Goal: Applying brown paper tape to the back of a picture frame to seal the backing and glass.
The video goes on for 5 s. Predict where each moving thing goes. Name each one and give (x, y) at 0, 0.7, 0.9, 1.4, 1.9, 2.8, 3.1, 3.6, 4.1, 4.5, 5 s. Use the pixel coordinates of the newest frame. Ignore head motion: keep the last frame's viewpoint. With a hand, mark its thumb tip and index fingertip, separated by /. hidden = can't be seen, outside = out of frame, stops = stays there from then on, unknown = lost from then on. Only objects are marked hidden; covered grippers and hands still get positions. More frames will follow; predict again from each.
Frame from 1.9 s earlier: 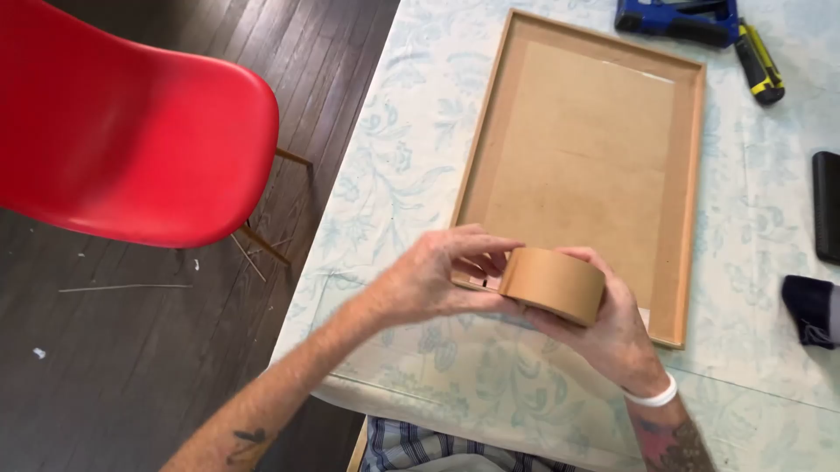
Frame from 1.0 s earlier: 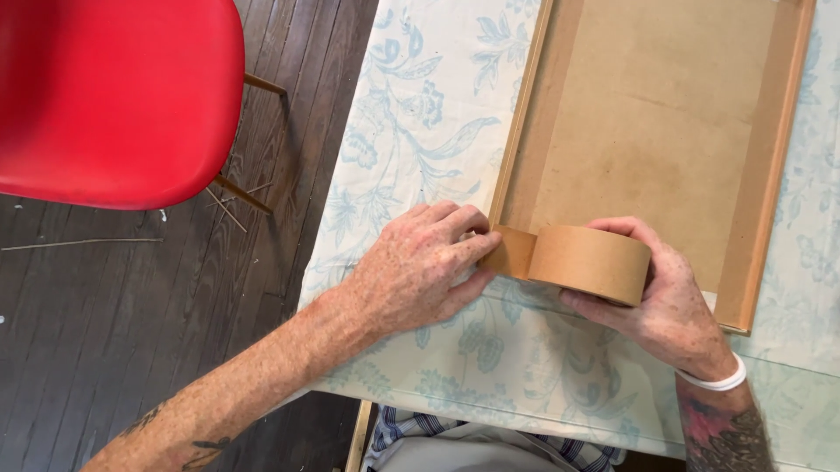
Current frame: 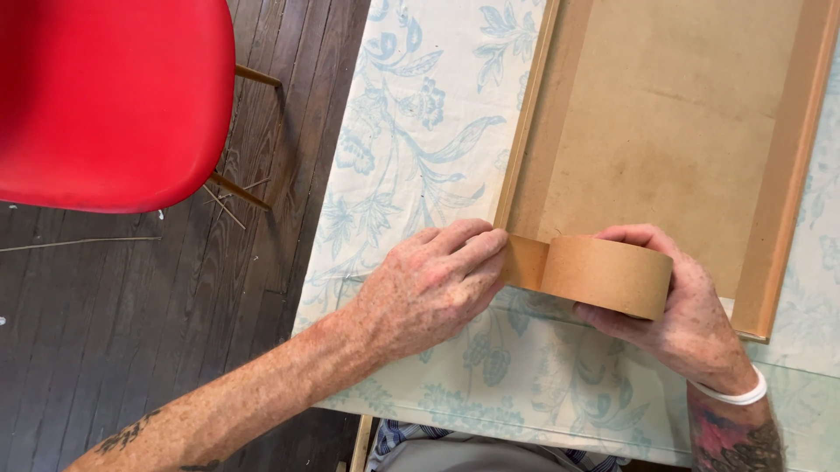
roll of brown paper tape: (606, 275) (606, 278) (615, 279) (831, 341) outside outside outside outside outside outside outside
strip of brown paper tape: hidden hidden hidden (636, 295) (666, 302) (648, 299) (636, 296) (643, 298) (690, 311) (621, 284) (739, 396)
left hand: (500, 265)/(494, 258) (505, 269)/(494, 264) (507, 274)/(503, 262) (514, 287)/(525, 271) (508, 285)/(517, 273) (502, 286)/(511, 270) (492, 288)/(507, 268) (504, 292)/(519, 273) (527, 264)/(512, 266) (713, 321)/(769, 287) outside/(810, 383)
right hand: (580, 314)/(600, 245) (576, 316)/(591, 247) (586, 320)/(606, 254) (792, 372)/(804, 313) (833, 378)/outside (822, 369)/(828, 317) (814, 364)/(820, 316) (816, 363)/(816, 317) outside outside outside

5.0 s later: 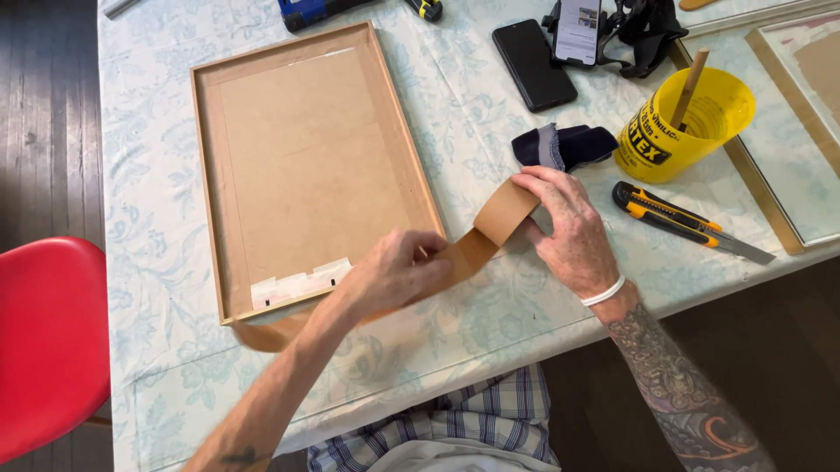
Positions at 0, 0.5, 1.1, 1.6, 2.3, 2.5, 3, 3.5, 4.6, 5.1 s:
roll of brown paper tape: (507, 211) (499, 203) (503, 194) stops
strip of brown paper tape: (387, 307) (525, 333) (510, 334) (510, 330) (507, 320) (505, 320) (506, 324) (505, 327) (521, 341) (528, 322)
left hand: (451, 272)/(455, 268) (514, 366)/(517, 364) (533, 264)/(514, 242) (529, 235)/(522, 216) (518, 222)/(515, 215) (520, 222)/(514, 215) (525, 229)/(512, 216) (519, 233)/(510, 217) (528, 254)/(504, 241) (530, 260)/(508, 257)
right hand: (521, 218)/(512, 177) (508, 198)/(493, 162) (550, 265)/(545, 234) (547, 227)/(544, 218) (554, 225)/(541, 210) (541, 230)/(540, 220) (547, 225)/(546, 221) (543, 233)/(547, 222) (543, 244)/(537, 233) (534, 248)/(532, 244)

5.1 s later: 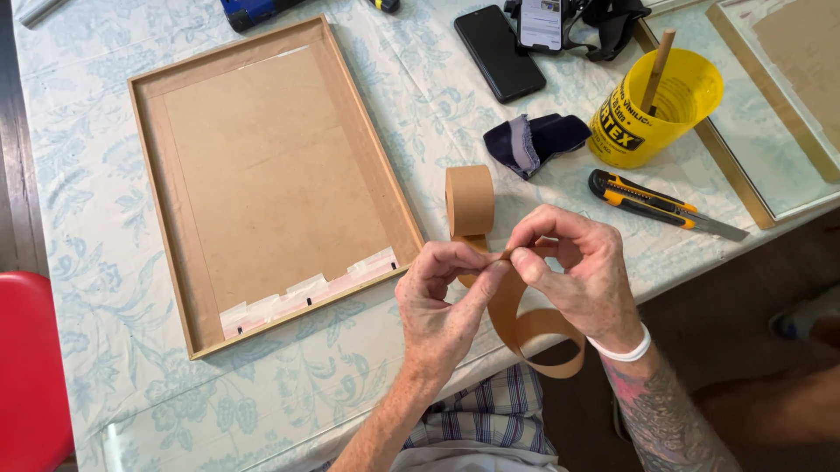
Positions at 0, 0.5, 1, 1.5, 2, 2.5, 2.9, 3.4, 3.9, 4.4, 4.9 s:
strip of brown paper tape: (508, 330) (511, 335) (513, 325) (495, 323) (498, 349) (510, 336) (507, 353) (494, 350) (490, 333) (495, 342) (499, 343)
left hand: (506, 266)/(482, 264) (514, 271)/(492, 275) (504, 270)/(481, 266) (491, 263)/(473, 250) (474, 268)/(485, 271) (506, 280)/(512, 278) (485, 270)/(487, 281) (490, 281)/(485, 283) (450, 271)/(450, 279) (503, 288)/(502, 289) (501, 287)/(498, 290)
right hand: (508, 252)/(506, 248) (514, 254)/(513, 256) (518, 256)/(510, 242) (563, 247)/(552, 240) (507, 286)/(509, 274) (514, 279)/(515, 279) (507, 282)/(507, 284) (506, 288)/(508, 286) (507, 290)/(508, 290) (518, 289)/(518, 291) (511, 293)/(506, 258)

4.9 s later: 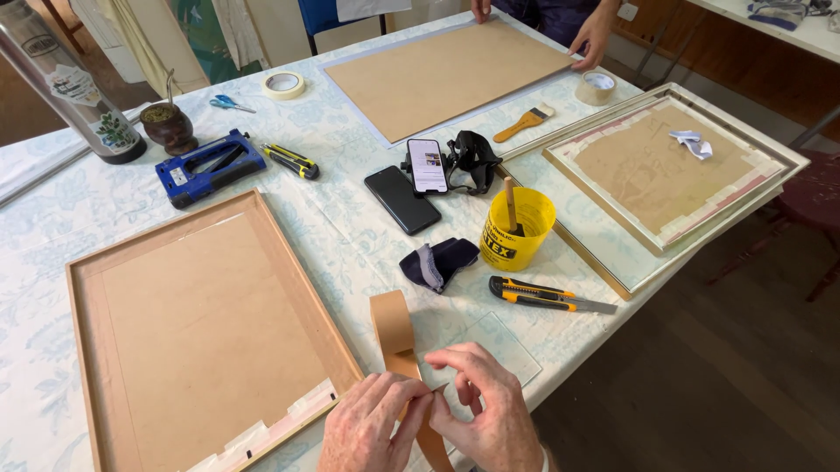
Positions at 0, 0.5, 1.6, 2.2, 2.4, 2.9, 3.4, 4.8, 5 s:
strip of brown paper tape: (432, 446) (423, 440) (419, 452) (412, 442) (400, 438) (403, 434) (416, 431) (416, 445) (419, 452)
large black and orange utility knife: (539, 295) (539, 295) (539, 295) (539, 295) (539, 295) (526, 291) (622, 295) (545, 336) (532, 339)
left hand: (425, 392)/(423, 395) (416, 394)/(411, 400) (402, 400)/(403, 402) (414, 398)/(422, 397) (391, 397)/(401, 397) (403, 390)/(394, 345) (399, 372)/(407, 360) (397, 371)/(403, 357) (408, 375)/(414, 359)
right hand: (436, 396)/(424, 365) (468, 379)/(470, 371) (418, 402)/(427, 398) (428, 393)/(429, 396) (482, 365)/(485, 374) (533, 310)/(525, 274) (594, 282)/(601, 280) (524, 340)/(521, 332) (511, 346)/(508, 335)

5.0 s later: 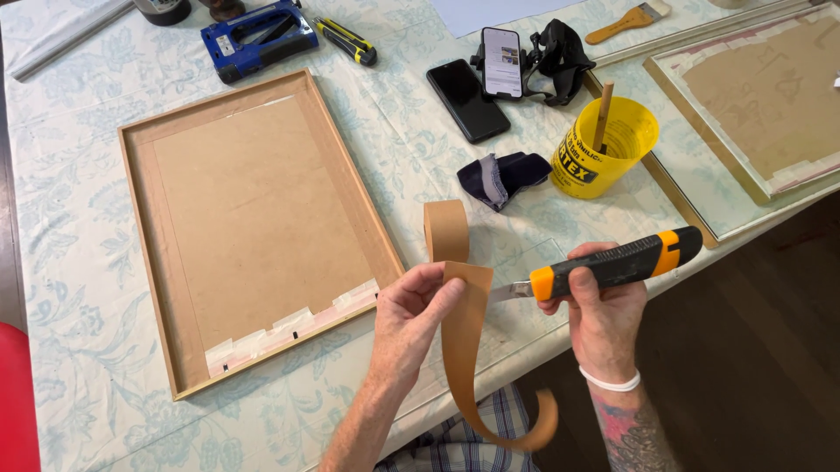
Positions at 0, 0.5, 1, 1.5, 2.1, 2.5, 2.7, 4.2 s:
strip of brown paper tape: (459, 361) (461, 369) (459, 367) (462, 366) (467, 369) (466, 366) (469, 371) (427, 330)
large black and orange utility knife: (608, 267) (600, 261) (620, 262) (605, 266) (613, 263) (687, 245) outside (590, 236)
left hand: (458, 285)/(465, 270) (484, 299)/(473, 272) (478, 302)/(473, 284) (480, 305)/(475, 290) (487, 307)/(482, 290) (486, 319)/(486, 303) (483, 315)/(493, 305) (419, 241)/(425, 239)
right hand: (579, 271)/(574, 261) (560, 264)/(564, 247) (583, 267)/(585, 250) (563, 273)/(564, 256) (572, 271)/(573, 250) (656, 250)/(651, 232) (780, 241)/(757, 228) (447, 230)/(433, 189)

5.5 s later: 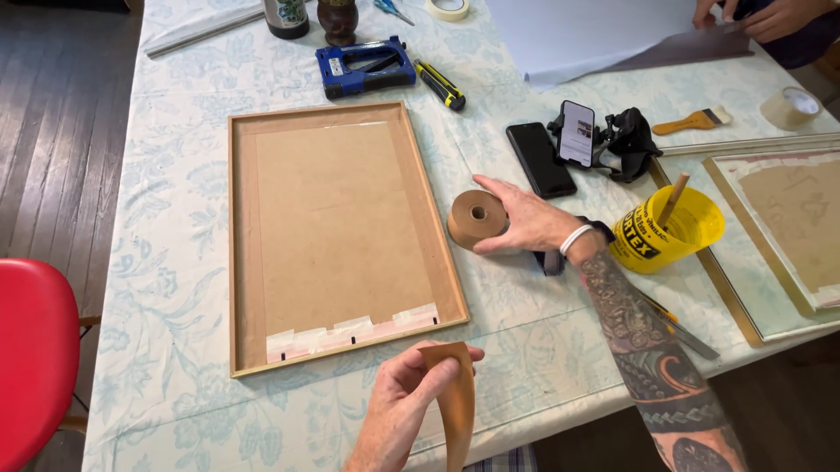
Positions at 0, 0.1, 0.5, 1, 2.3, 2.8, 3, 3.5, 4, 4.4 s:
strip of brown paper tape: (457, 409) (454, 409) (445, 397) (468, 372) (476, 384) (398, 381) (461, 366) (505, 417) (534, 456) (529, 455)
left hand: (452, 357)/(472, 360) (449, 358)/(466, 364) (441, 339)/(447, 349) (469, 361)/(434, 343) (402, 334)/(405, 326) unknown
right hand: (476, 252)/(474, 176) (478, 253)/(473, 179) (478, 248)/(472, 213) (479, 366)/(471, 316) (536, 458)/(550, 439) (549, 391)/(552, 396) (568, 326)/(557, 321) (488, 369)/(492, 354) (486, 431)/(504, 422) (493, 447)/(505, 427)

